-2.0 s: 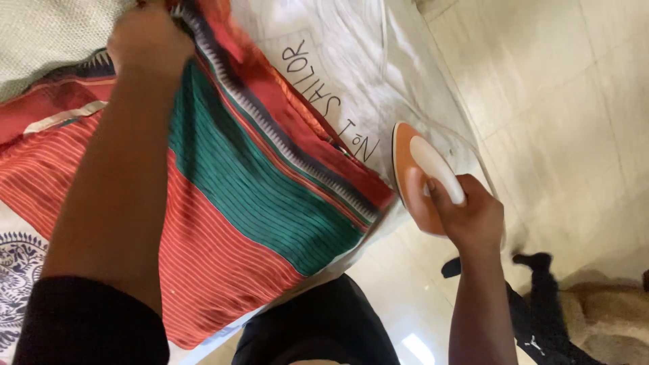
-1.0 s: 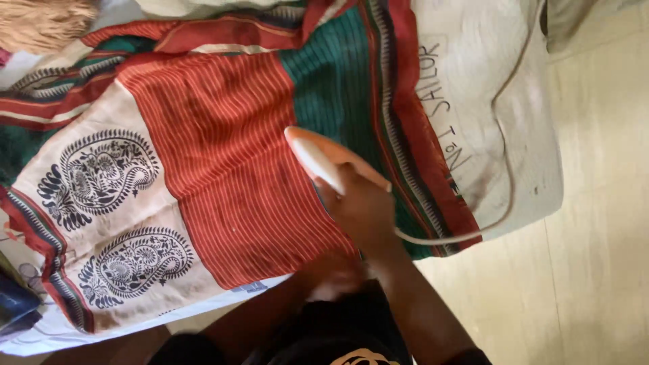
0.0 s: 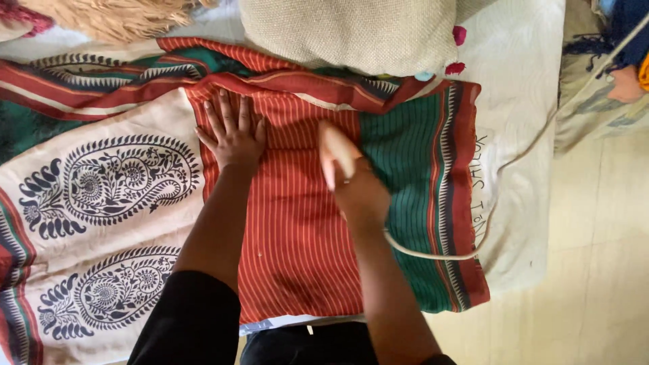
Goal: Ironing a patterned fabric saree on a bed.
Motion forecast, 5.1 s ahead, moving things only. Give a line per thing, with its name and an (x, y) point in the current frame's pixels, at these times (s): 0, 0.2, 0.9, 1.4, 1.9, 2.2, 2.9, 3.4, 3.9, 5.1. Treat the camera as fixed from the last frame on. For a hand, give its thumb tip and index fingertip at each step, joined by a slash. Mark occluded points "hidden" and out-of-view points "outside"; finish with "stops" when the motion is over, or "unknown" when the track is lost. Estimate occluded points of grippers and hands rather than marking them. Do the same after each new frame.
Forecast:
orange and white iron: (341, 162) (391, 163) (303, 114) (396, 122) (494, 124) (414, 170) (378, 189) (443, 202) (420, 246) (320, 276)
left hand: (262, 121)/(242, 94) (264, 124)/(244, 97) (251, 95)/(239, 62) (252, 94)/(240, 63) (252, 101)/(237, 69) (272, 208)/(257, 185) (267, 227)/(246, 206) (277, 244)/(262, 225) (354, 280)/(352, 255) (237, 281)/(205, 274)
right hand: (337, 163)/(359, 166) (390, 155)/(408, 165) (282, 114)/(304, 102) (396, 107)/(418, 114) (501, 104)/(514, 122) (421, 171)/(439, 175) (375, 182)/(395, 183) (443, 199)/(459, 202) (413, 252)/(428, 251) (309, 293)/(325, 272)

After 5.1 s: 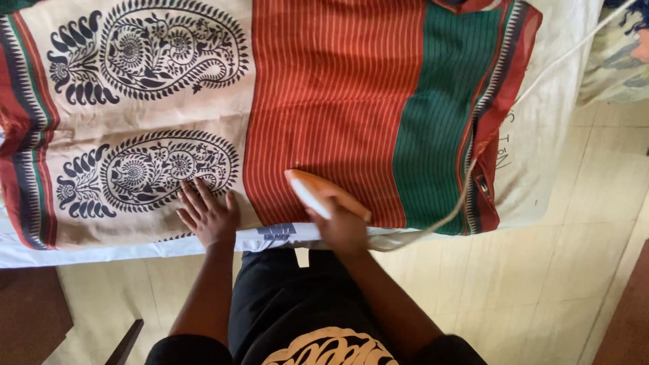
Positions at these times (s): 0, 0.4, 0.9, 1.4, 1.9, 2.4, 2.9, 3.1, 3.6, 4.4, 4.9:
orange and white iron: (324, 199) (415, 191) (236, 206) (327, 151) (200, 152) (268, 100) (119, 107) (67, 87) outside outside outside
left hand: (230, 192)/(194, 178) (221, 192)/(187, 180) (150, 211)/(112, 211) (155, 210)/(117, 210) (145, 156)/(106, 146) (139, 151)/(103, 139) (142, 152)/(102, 140) (140, 154)/(101, 142) (132, 156)/(96, 144) (128, 159)/(94, 146) (138, 158)/(107, 144)
right hand: (312, 213)/(328, 197) (417, 194)/(435, 203) (237, 220)/(250, 209) (328, 146)/(349, 145) (194, 152)/(225, 147) (257, 91)/(285, 85) (126, 127)/(137, 106) (76, 102)/(76, 71) outside outside outside

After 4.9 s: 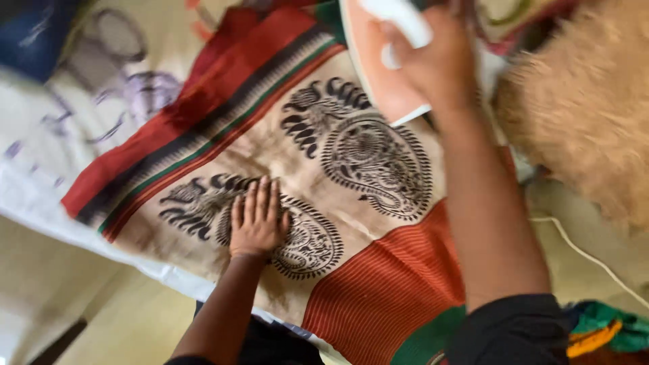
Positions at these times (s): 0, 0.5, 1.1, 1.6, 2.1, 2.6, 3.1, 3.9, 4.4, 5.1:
orange and white iron: (389, 56) (470, 118) (502, 219) (482, 179) (450, 109) (408, 65) (484, 183) (471, 297) outside (475, 331)
left hand: (286, 212)/(274, 182) (287, 210)/(275, 179) (287, 211)/(273, 180) (287, 210)/(274, 180) (288, 210)/(276, 180) (286, 209)/(274, 180) (291, 207)/(280, 176) (291, 213)/(276, 183) (290, 220)/(278, 189) (244, 210)/(229, 199)
right hand: (388, 33)/(410, 26) (481, 97)/(491, 106) (525, 207)/(516, 214) (502, 163)/(495, 165) (470, 78)/(465, 96) (413, 31)/(425, 34) (502, 169)/(496, 167) (487, 290)/(481, 303) outside (493, 330)/(480, 335)

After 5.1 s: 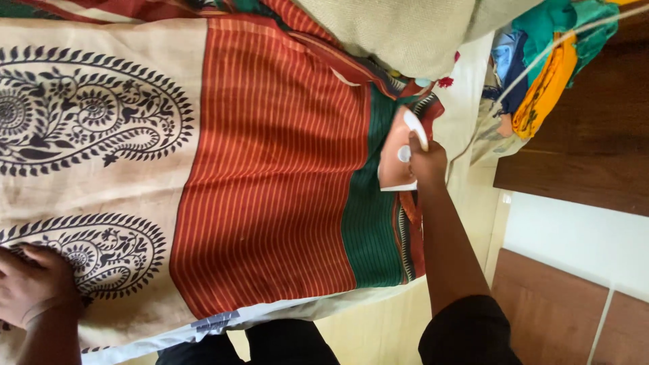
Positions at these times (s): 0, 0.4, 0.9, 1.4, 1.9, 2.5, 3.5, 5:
orange and white iron: (403, 152) (361, 169) (427, 150) (353, 230) (387, 224) (223, 255) (322, 238) (261, 193)
right hand: (414, 135)/(412, 152) (369, 167)/(381, 165) (432, 138)/(442, 150) (348, 234)/(357, 227) (384, 225)/(394, 224) (210, 275)/(231, 264) (322, 243)/(332, 244) (251, 203)/(266, 192)

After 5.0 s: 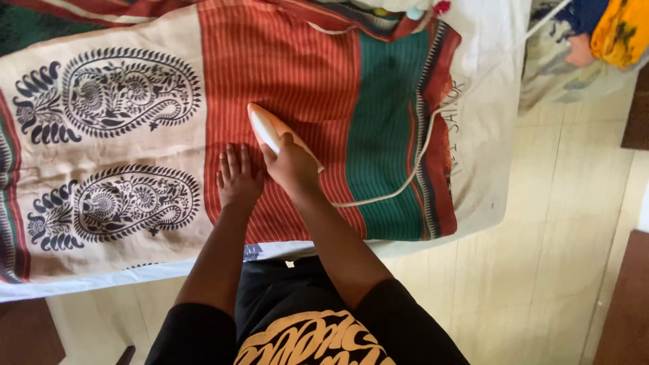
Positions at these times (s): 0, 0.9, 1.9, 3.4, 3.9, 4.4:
orange and white iron: (279, 140) (444, 129) (461, 105) stops
red, green and cream patterned saree: (228, 137) (228, 137) (228, 138) (191, 65) (214, 72) (225, 84)
left hand: (263, 172)/(242, 145) (251, 181)/(236, 151) (224, 230)/(219, 217) outside unknown
right hand: (264, 146)/(283, 138) (451, 114)/(466, 124) (383, 213)/(384, 206) outside (390, 66)/(410, 53) (387, 128)/(393, 124)

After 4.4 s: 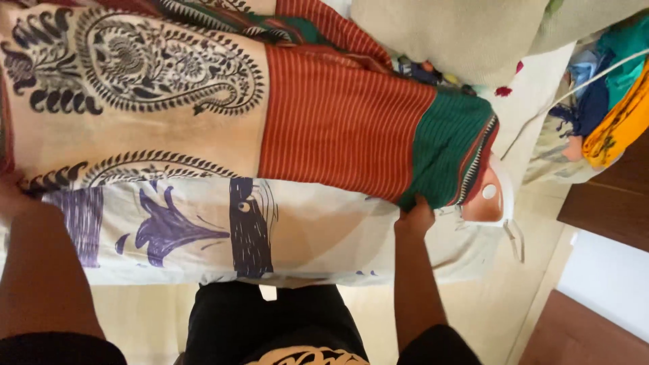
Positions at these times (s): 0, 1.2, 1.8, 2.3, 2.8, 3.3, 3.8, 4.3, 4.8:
orange and white iron: (489, 193) (489, 193) (489, 193) (489, 193) (500, 192) (356, 189) (358, 190) (406, 198) (421, 190)
red, green and cream patterned saree: (264, 112) (249, 143) stops
right hand: (415, 197)/(419, 194) (381, 186)/(399, 166) (397, 170)/(420, 155) (434, 167)/(457, 153) (506, 197)/(517, 199) (368, 196)/(382, 192) (361, 188)/(368, 193) (415, 196)/(418, 207) (425, 192)/(428, 200)

